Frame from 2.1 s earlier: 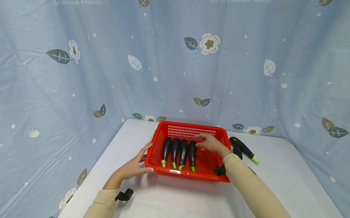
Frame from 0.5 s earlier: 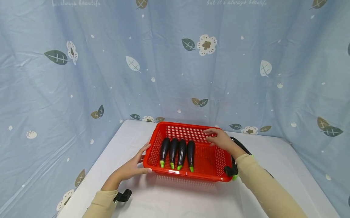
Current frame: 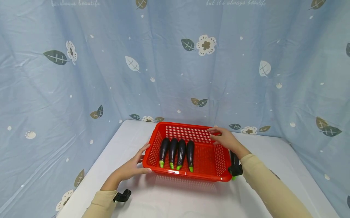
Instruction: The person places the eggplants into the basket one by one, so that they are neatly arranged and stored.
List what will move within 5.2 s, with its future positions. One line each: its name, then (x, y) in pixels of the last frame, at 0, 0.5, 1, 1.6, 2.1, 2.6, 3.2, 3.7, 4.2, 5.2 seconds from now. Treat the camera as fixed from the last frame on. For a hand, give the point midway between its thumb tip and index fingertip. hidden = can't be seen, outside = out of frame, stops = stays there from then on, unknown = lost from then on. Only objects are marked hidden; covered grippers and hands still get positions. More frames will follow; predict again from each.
dark purple eggplant with green stem: (235, 161) (235, 161) (235, 161) (235, 161) (235, 161) (235, 161) (235, 161) (237, 164) (239, 167) (240, 167)
right hand: (208, 134) (216, 134) (223, 134) (233, 139) (236, 145) (237, 151) (233, 153) (236, 155) (238, 158) (239, 158)

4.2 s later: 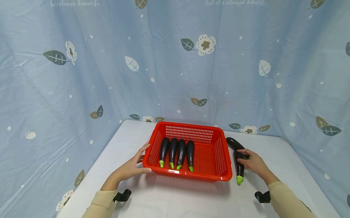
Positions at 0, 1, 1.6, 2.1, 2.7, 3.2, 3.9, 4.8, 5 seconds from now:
dark purple eggplant with green stem: (239, 166) (239, 166) (239, 163) (239, 157) (238, 154) (237, 151) (235, 147) (228, 143) (225, 143)
right hand: (238, 157) (239, 157) (238, 153) (238, 149) (237, 145) (236, 142) (234, 137) (227, 134) (225, 133)

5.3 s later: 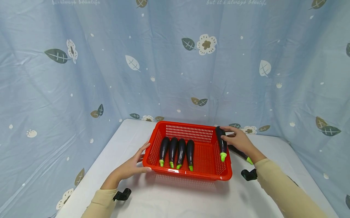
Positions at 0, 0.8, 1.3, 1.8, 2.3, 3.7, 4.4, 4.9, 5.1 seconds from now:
dark purple eggplant with green stem: (222, 142) (214, 142) (210, 142) (206, 143) (203, 148) (198, 157) stops
right hand: (221, 133) (213, 132) (207, 132) (204, 134) (200, 138) (196, 147) (196, 146) (196, 144) (197, 143)

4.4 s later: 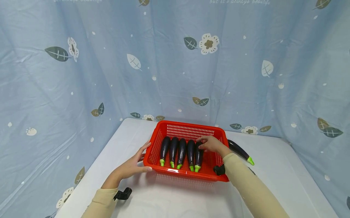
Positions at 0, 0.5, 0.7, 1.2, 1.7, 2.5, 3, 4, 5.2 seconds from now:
right hand: (197, 146) (197, 144) (198, 143) (200, 141) (204, 138) (215, 134) (223, 135) (237, 141) (237, 150)

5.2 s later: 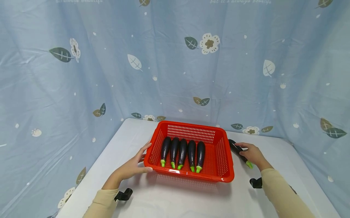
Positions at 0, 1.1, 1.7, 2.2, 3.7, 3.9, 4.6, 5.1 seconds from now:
right hand: (239, 150) (245, 154) (243, 153) (243, 153) (242, 150) (242, 150) (241, 149) (240, 146)

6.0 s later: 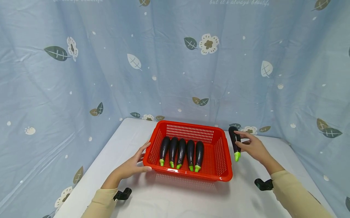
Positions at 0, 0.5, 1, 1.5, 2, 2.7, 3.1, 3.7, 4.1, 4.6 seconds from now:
dark purple eggplant with green stem: (236, 142) (230, 141) (223, 141) (216, 140) (210, 141) (208, 145) (209, 149) (209, 152) (208, 154) (206, 157)
right hand: (235, 138) (229, 137) (223, 136) (216, 135) (209, 136) (205, 141) (206, 144) (205, 147) (204, 150) (204, 152)

